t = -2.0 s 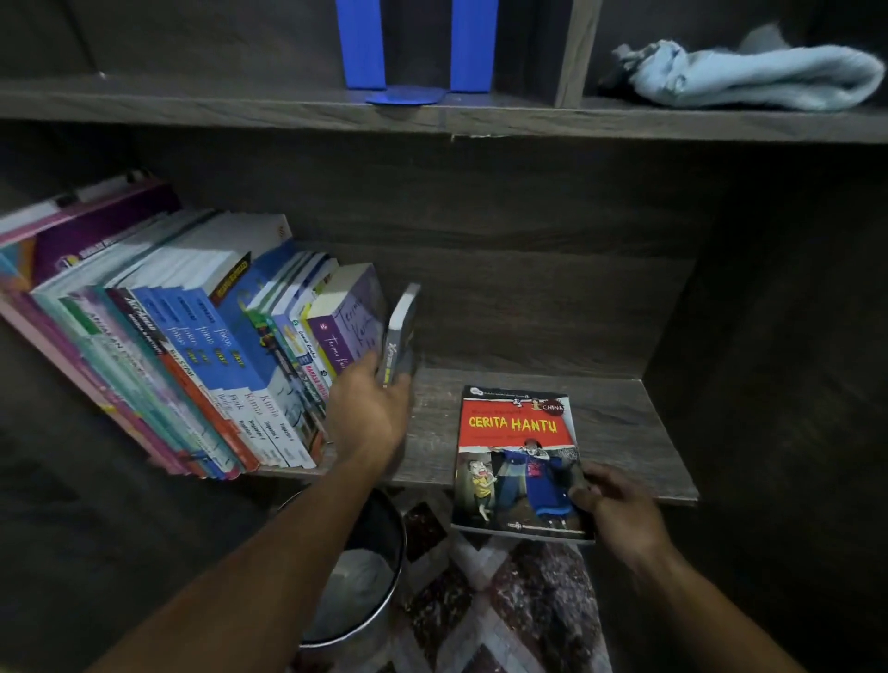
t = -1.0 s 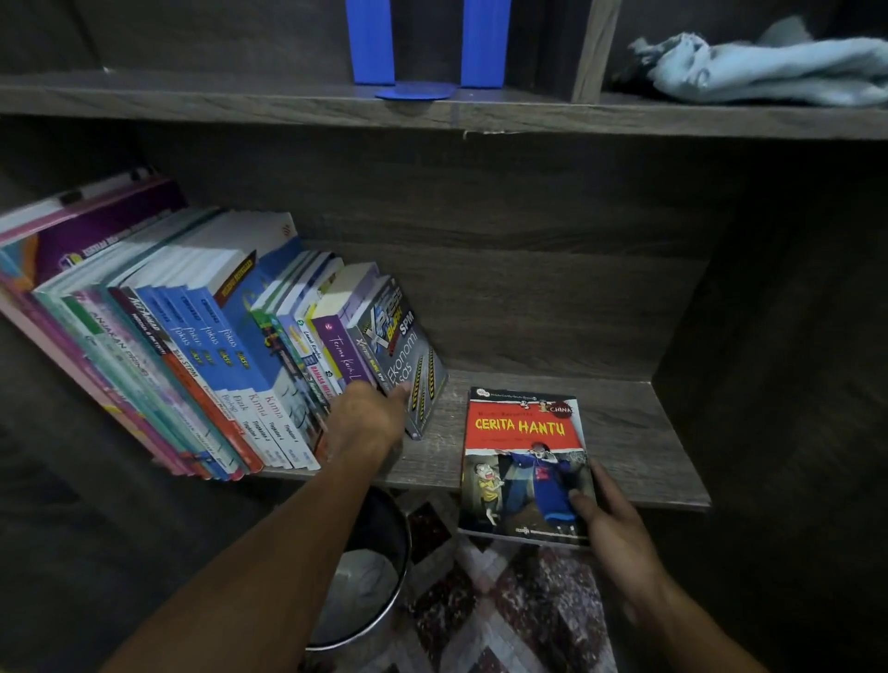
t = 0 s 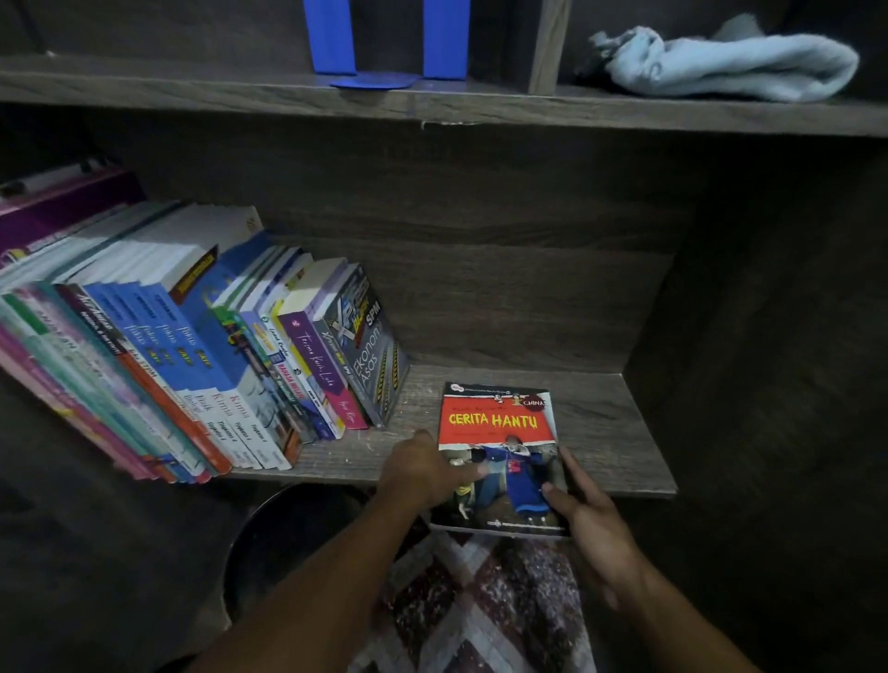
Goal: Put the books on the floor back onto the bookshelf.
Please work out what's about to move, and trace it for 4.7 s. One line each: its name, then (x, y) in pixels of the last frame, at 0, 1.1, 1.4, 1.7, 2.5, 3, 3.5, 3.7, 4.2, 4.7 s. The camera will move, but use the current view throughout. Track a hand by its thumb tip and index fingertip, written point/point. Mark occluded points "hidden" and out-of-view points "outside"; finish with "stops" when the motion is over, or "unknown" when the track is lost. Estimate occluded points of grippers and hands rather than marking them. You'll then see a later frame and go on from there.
grey Ekonomi textbook: (366, 347) (366, 347) (366, 347) (366, 347) (366, 347) (366, 347) (333, 380) (329, 405) (328, 405) (363, 404)
red Cerita Hantu book: (499, 458) (359, 374) (377, 343) (372, 347) (363, 383) (192, 484) (220, 432) (209, 445) (210, 439) (264, 362)
dark Cerita Hantu Thailand book: hidden (492, 462) (490, 460) (490, 458) (444, 486) stops
thick purple novel: (319, 354) (319, 354) (319, 354) (319, 354) (319, 354) (286, 359) (327, 352) (314, 372) (314, 378) (346, 379)
thin white and yellow book: (298, 361) (298, 361) (298, 361) (298, 361) (298, 361) (298, 361) (298, 361) (298, 361) (293, 341) (337, 341)
left hand: (487, 466)/(432, 452) (382, 417)/(375, 412) (383, 402)/(374, 401) (373, 379)/(361, 400) (342, 347)/(327, 292) (164, 451)/(147, 368) (181, 406)/(157, 327) (165, 412)/(136, 330) (172, 396)/(141, 314) (221, 324)/(189, 252)
right hand: (544, 487)/(554, 444) (530, 506)/(543, 445) (534, 505)/(544, 445) (534, 508)/(544, 447) (423, 328)/(419, 291) (306, 319)/(282, 290) (358, 334)/(323, 292) (353, 335)/(267, 289) (303, 334)/(299, 296) (347, 327)/(350, 304)

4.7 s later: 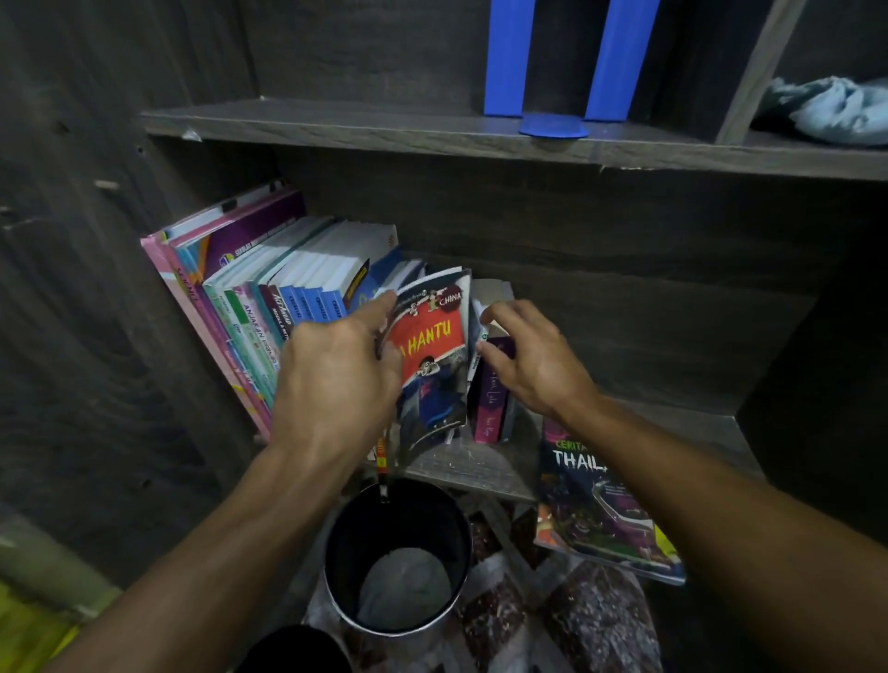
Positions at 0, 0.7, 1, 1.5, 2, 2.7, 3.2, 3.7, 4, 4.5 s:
grey Ekonomi textbook: (509, 416) (506, 415) (503, 416) (474, 349) (482, 352) stops
dark Cerita Hantu Thailand book: (599, 502) (599, 502) (599, 502) (599, 502) (599, 502) (599, 502) (599, 502) (634, 489) stops
thick purple novel: (491, 391) (487, 386) (483, 383) (445, 363) stops
thin white and yellow book: (475, 354) (459, 363) (461, 363) (431, 375) stops
left hand: (400, 332)/(380, 269) (423, 332)/(404, 282) (406, 375)/(414, 305) (383, 362)/(396, 313) (392, 354)/(405, 295) (440, 372)/(443, 330) (514, 442)/(508, 423) (591, 514)/(573, 484) (602, 505)/(583, 470) (566, 483)/(562, 460)
right hand: (478, 341)/(480, 320) (474, 343)/(476, 321) (468, 338)/(471, 317) (452, 413)/(487, 331) (444, 436)/(488, 376) (464, 423)/(476, 383) (573, 462)/(575, 434) (666, 546)/(676, 521) (659, 532)/(663, 508) (665, 535)/(667, 487)

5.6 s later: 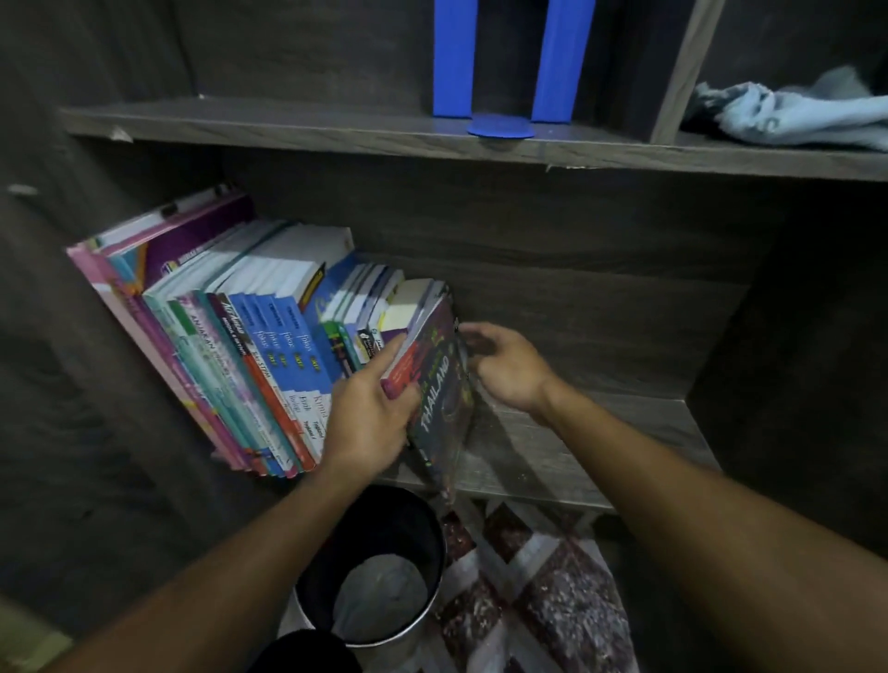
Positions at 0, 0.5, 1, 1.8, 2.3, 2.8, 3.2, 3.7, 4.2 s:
grey Ekonomi textbook: (447, 356) (447, 356) (447, 356) (447, 356) (460, 402) (469, 403) (469, 404) (465, 410) (437, 339)
dark Cerita Hantu Thailand book: (437, 395) (445, 361) (444, 357) (299, 473) (339, 424) (398, 366) (400, 369) (401, 358) (395, 394)
thick purple novel: (402, 316) (402, 316) (402, 316) (402, 316) (437, 389) (448, 387) (447, 383) (440, 380) (407, 356)
thin white and yellow book: (395, 377) (395, 377) (395, 377) (395, 377) (418, 374) (426, 374) (427, 370) (421, 368) (394, 370)
left hand: (417, 382)/(402, 327) (440, 364)/(414, 319) (456, 341)/(424, 309) (275, 452)/(280, 387) (307, 387)/(317, 355) (409, 363)/(374, 305) (395, 398)/(397, 299) (376, 368)/(367, 313) (374, 355)/(374, 301)
right hand: (468, 363)/(454, 335) (447, 417)/(438, 395) (450, 402)/(458, 364) (370, 327)/(369, 307) (409, 332)/(413, 314) (422, 333)/(428, 319) (424, 334)/(430, 321) (416, 331)/(420, 319) (407, 372)/(433, 302)

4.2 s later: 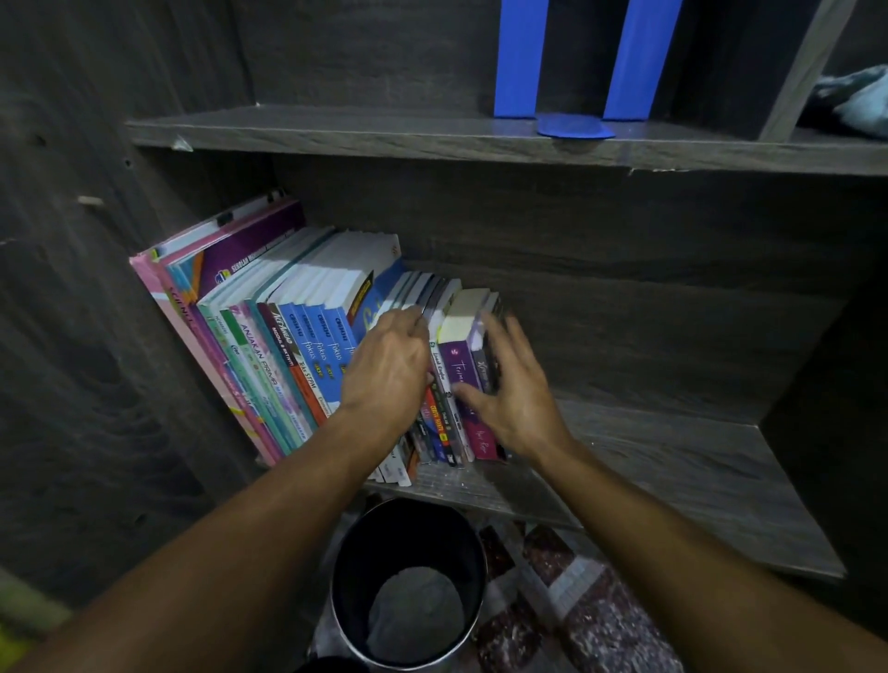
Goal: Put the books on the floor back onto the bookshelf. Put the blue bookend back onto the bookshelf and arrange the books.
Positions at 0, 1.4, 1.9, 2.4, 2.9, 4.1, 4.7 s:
grey Ekonomi textbook: (488, 354) (494, 360) (513, 365) stops
blue metal bookend: (580, 65) (580, 65) (580, 65) (580, 65) (580, 65) (561, 70) (550, 38)
left hand: (421, 368)/(422, 312) (434, 383)/(437, 321) (485, 467)/(487, 402) (538, 486)/(555, 403) (600, 94)/(607, 2) outside outside
right hand: (454, 387)/(483, 314) (482, 432)/(483, 388) (553, 498)/(553, 433) (665, 522)/(662, 413) (677, 127)/(668, 41) outside outside

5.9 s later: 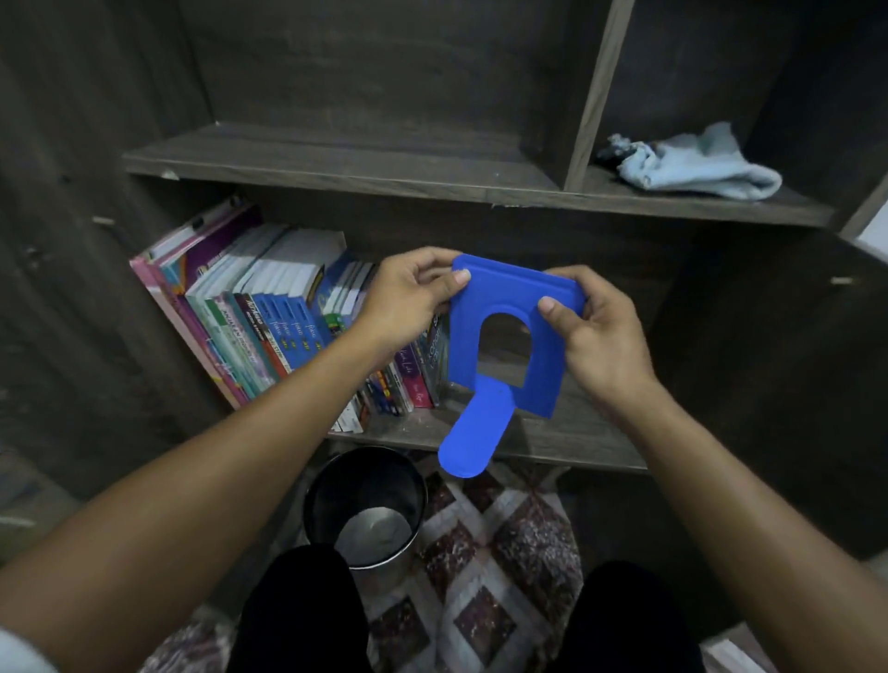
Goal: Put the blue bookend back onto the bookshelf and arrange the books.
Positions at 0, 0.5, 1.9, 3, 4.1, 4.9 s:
grey Ekonomi textbook: (436, 358) (436, 358) (437, 350) (434, 345) (423, 339) (423, 339)
blue metal bookend: (506, 341) (514, 347) (495, 364) (463, 357) (463, 357) (433, 348)
left hand: (464, 276)/(470, 265) (413, 345)/(424, 304) (414, 356)/(419, 331) (411, 353)/(417, 295) (329, 389)/(217, 338) (304, 395)/(223, 322)
right hand: (541, 302)/(534, 286) (527, 336)/(531, 310) (475, 383)/(484, 363) (439, 389)/(455, 354) (457, 343)/(435, 344) (419, 344)/(417, 347)

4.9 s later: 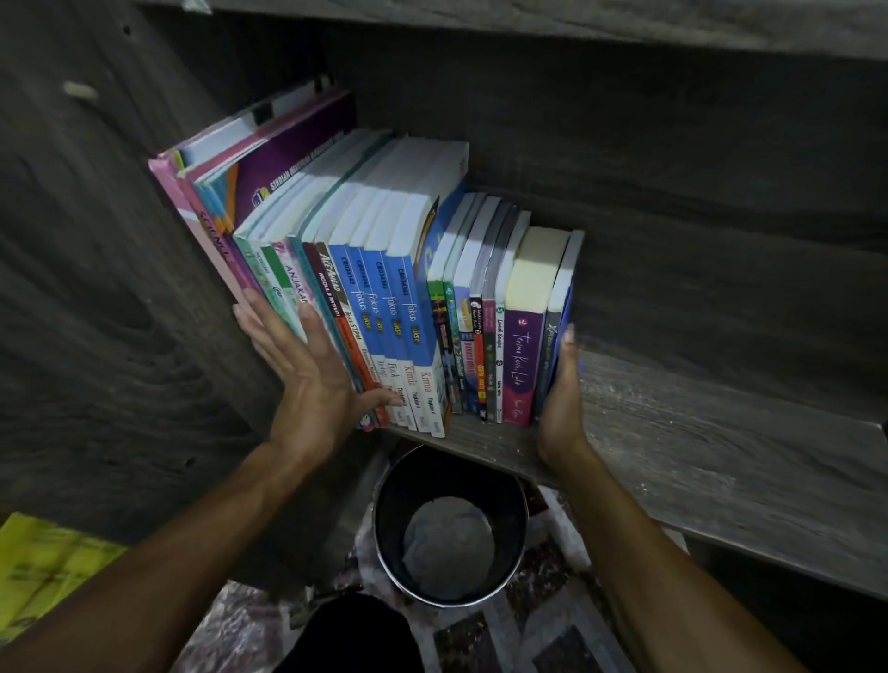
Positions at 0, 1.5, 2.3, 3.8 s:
blue metal bookend: (566, 333) (549, 367) stops
left hand: (394, 389)/(291, 282) (426, 398)/(306, 309) (426, 375)/(426, 398) (420, 345)/(410, 386)
right hand: (557, 333)/(543, 329) (550, 345)/(512, 337) stops

